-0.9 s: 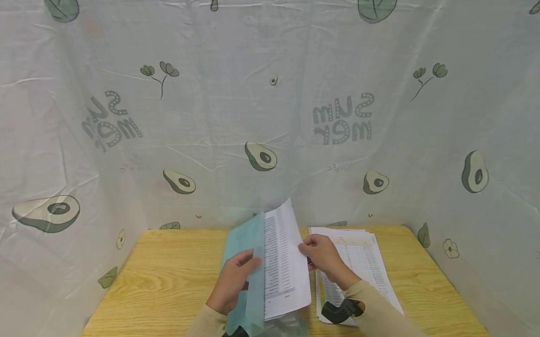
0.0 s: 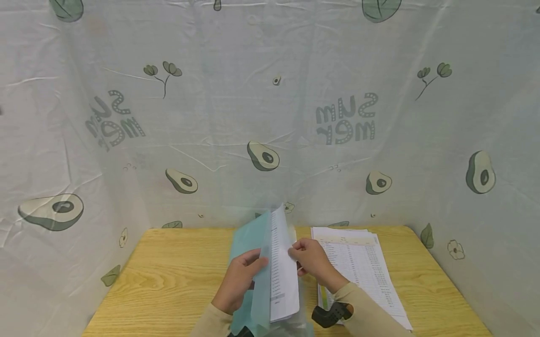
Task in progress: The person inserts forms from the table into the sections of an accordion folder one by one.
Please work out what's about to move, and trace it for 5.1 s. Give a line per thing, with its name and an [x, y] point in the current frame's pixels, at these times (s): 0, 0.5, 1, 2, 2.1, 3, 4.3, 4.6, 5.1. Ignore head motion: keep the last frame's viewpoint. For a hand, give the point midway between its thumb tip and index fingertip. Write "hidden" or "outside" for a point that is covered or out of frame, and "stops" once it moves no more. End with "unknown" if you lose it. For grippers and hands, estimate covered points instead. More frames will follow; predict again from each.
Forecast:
teal accordion folder: [260, 276] [261, 277] [262, 277] [248, 276] [247, 275] [247, 276] [256, 277] stops
white form with dense printed table: [280, 265] [281, 266] [282, 267] [313, 253] [326, 250] [314, 257] [287, 268] [287, 268] hidden
left hand: [274, 252] [275, 253] [275, 253] [256, 248] [254, 247] [255, 246] [262, 247] [263, 247] [258, 245]
right hand: [294, 253] [290, 255] [290, 255] [348, 239] [360, 237] [343, 241] [293, 257] [292, 255] [336, 255]

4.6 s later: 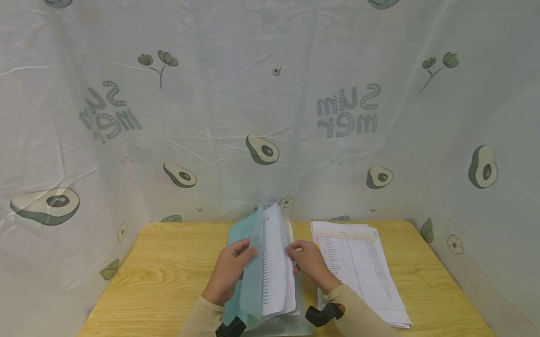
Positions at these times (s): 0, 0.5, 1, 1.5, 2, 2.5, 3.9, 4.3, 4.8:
form with yellow and green stripe: [355, 268] [355, 268] [355, 268] [355, 268] [353, 268] [358, 266] [341, 270] [343, 269] [352, 260]
right hand: [292, 250] [336, 250] [394, 276] [392, 278] [392, 279] [394, 274] [373, 271] [374, 268] [388, 253]

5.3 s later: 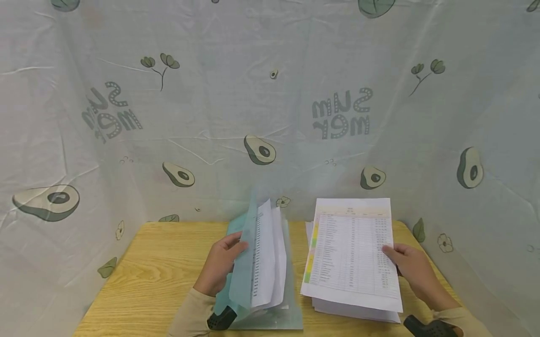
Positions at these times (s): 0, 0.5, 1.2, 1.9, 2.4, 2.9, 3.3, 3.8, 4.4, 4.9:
form with yellow and green stripe: [353, 252] [339, 252] [315, 258] [305, 260] [306, 262] [303, 260] [302, 259] [302, 259] [299, 269] [296, 273]
right hand: [388, 247] [374, 247] [347, 251] [334, 250] [327, 251] [312, 251] [308, 250] [316, 257] [307, 261] [303, 263]

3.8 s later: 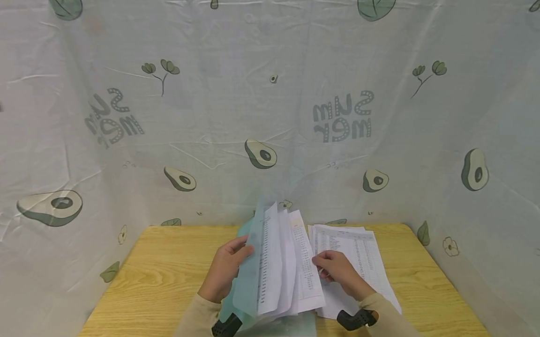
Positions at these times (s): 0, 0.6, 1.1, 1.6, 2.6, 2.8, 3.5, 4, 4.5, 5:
form with yellow and green stripe: [304, 263] [302, 273] [299, 278] hidden hidden hidden hidden hidden hidden hidden
right hand: [318, 261] [310, 265] [305, 267] [322, 262] [391, 272] [389, 277] [384, 277] [384, 277] [389, 276] [388, 265]

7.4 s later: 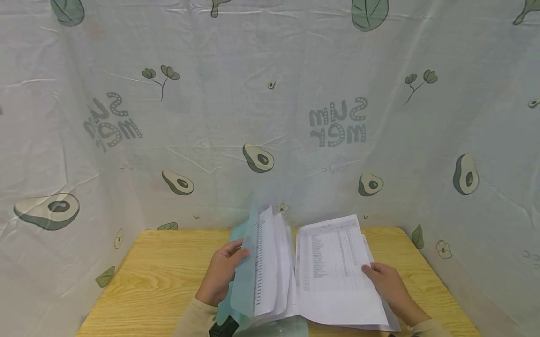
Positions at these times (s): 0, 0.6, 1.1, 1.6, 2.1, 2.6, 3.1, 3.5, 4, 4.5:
white form with half-page table: [337, 271] [336, 270] [334, 268] [329, 266] [316, 267] [313, 271] [309, 271] [308, 271] [308, 274] [306, 276]
right hand: [368, 266] [366, 266] [364, 264] [358, 263] [342, 262] [337, 265] [322, 264] [317, 265] [320, 269] [318, 274]

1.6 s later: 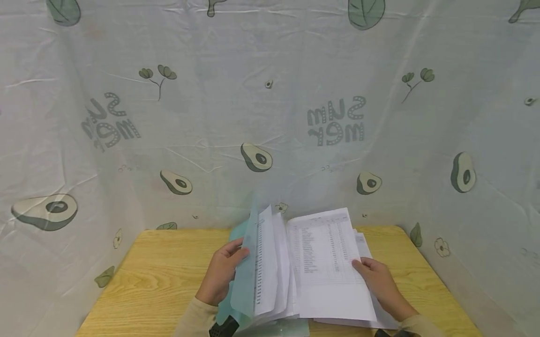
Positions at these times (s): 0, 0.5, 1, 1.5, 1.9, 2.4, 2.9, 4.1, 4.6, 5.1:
white form with half-page table: [327, 265] [315, 266] [312, 270] [308, 269] [307, 270] [307, 273] [305, 275] [299, 280] hidden hidden
right hand: [357, 262] [341, 261] [335, 264] [321, 262] [315, 263] [318, 268] [317, 273] [306, 271] [332, 269] [359, 267]

